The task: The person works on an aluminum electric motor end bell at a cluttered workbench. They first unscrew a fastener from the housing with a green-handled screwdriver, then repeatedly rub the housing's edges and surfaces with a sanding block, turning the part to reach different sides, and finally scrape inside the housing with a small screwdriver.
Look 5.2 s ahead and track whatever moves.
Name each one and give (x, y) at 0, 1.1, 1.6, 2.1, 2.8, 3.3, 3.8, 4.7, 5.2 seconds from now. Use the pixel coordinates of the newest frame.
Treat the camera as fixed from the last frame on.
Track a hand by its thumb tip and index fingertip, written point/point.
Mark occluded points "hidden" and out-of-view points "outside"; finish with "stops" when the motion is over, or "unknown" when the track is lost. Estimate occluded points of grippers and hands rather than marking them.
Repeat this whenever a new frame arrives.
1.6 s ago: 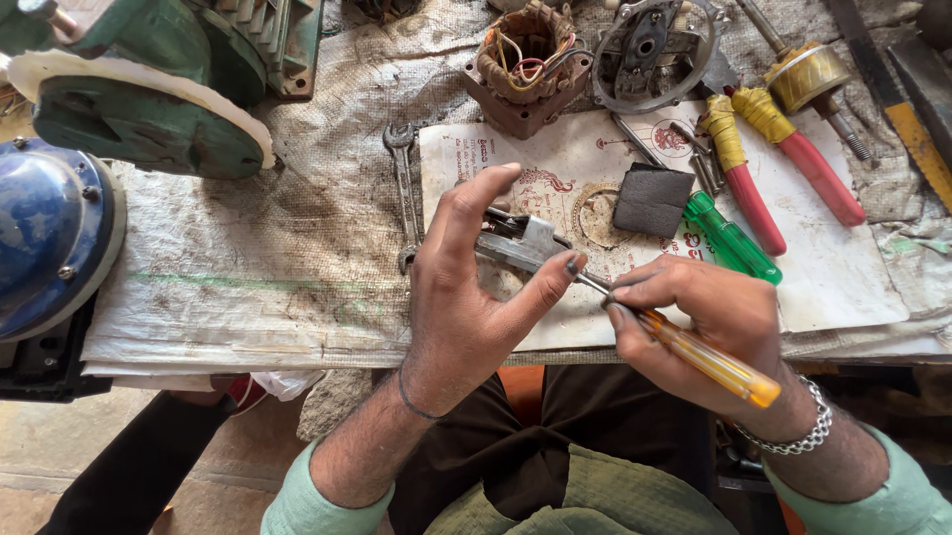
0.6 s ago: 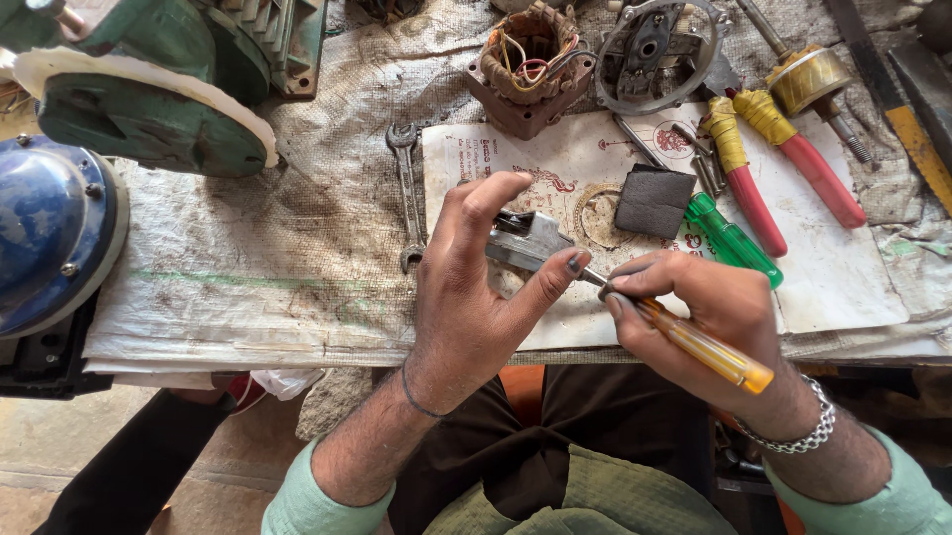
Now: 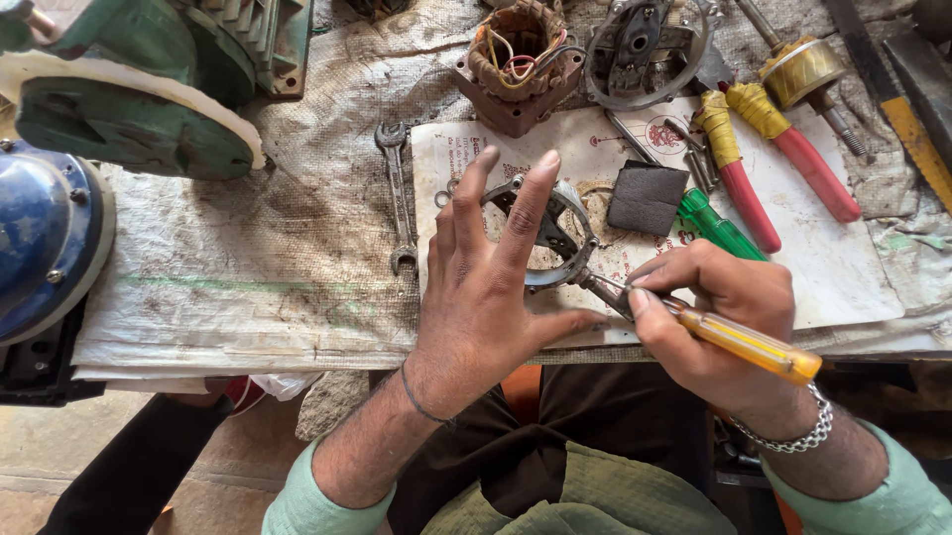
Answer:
orange-handled tester screwdriver: (705, 325) (706, 317) (690, 312) (697, 284) (704, 300) (704, 308) (701, 307) (673, 339) (668, 345)
left hand: (593, 331)/(551, 161) (562, 290)/(551, 163) (564, 291)/(549, 165) (566, 290)/(556, 166) (565, 293)/(551, 166) (568, 293)/(552, 161) (581, 305)/(493, 151) (573, 296)/(492, 147) (572, 294)/(494, 147)
right hand: (635, 291)/(647, 284) (637, 284)/(651, 278) (623, 290)/(632, 278) (624, 282)/(627, 265) (626, 280)/(634, 263) (624, 284)/(635, 269) (628, 274)/(642, 257) (606, 307)/(628, 293) (608, 307)/(625, 293)

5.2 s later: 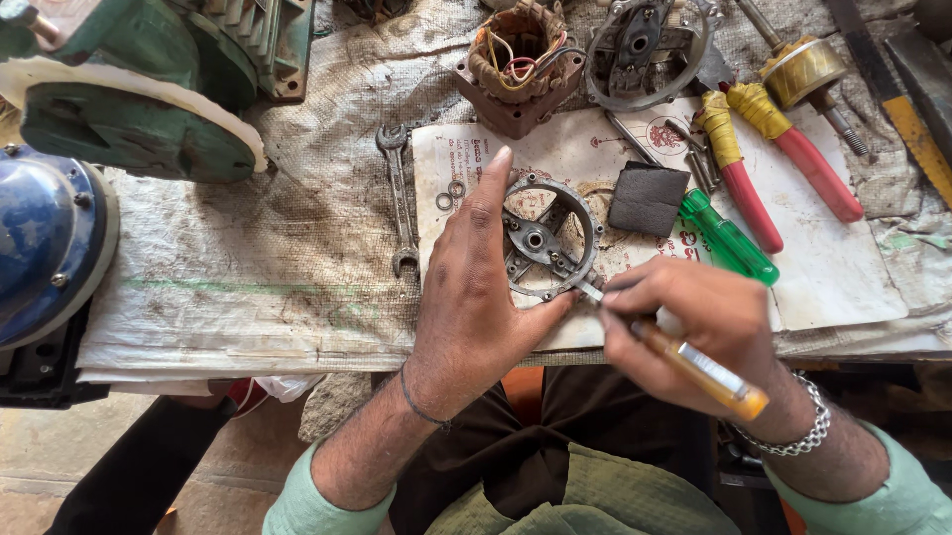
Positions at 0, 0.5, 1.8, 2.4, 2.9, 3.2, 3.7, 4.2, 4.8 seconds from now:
aluminum motor end bell with side rod: (537, 238) (539, 240) (539, 244) (537, 243) (535, 250) (535, 250) (536, 249) (536, 250) (531, 257)
orange-handled tester screwdriver: (671, 346) (685, 334) (694, 318) (702, 323) (680, 348) (685, 347) (686, 341) (701, 323) (683, 323)
left hand: (574, 295)/(495, 148) (580, 295)/(500, 150) (559, 304)/(521, 159) (562, 303)/(514, 157) (589, 309)/(509, 155) (583, 312)/(509, 156) (579, 311)/(512, 160) (579, 311)/(508, 160) (574, 311)/(524, 183)
right hand: (610, 308)/(627, 294) (615, 309)/(630, 296) (627, 292)/(641, 280) (634, 298)/(647, 291) (617, 318)/(633, 304) (619, 313)/(633, 298) (618, 318)/(634, 300) (632, 287)/(651, 276) (620, 293)/(633, 274)

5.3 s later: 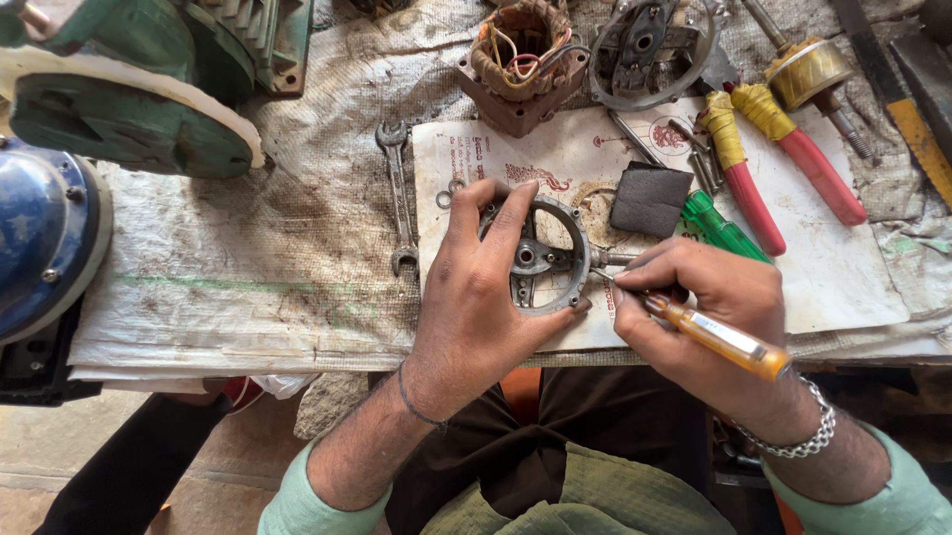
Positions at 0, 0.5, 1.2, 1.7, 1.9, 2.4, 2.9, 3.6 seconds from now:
left hand: (577, 310)/(528, 182) (597, 310)/(522, 180) (571, 301)/(524, 175) (560, 309)/(527, 179) (562, 309)/(526, 180) (562, 308)/(524, 177) (589, 315)/(520, 166) (589, 315)/(520, 166)

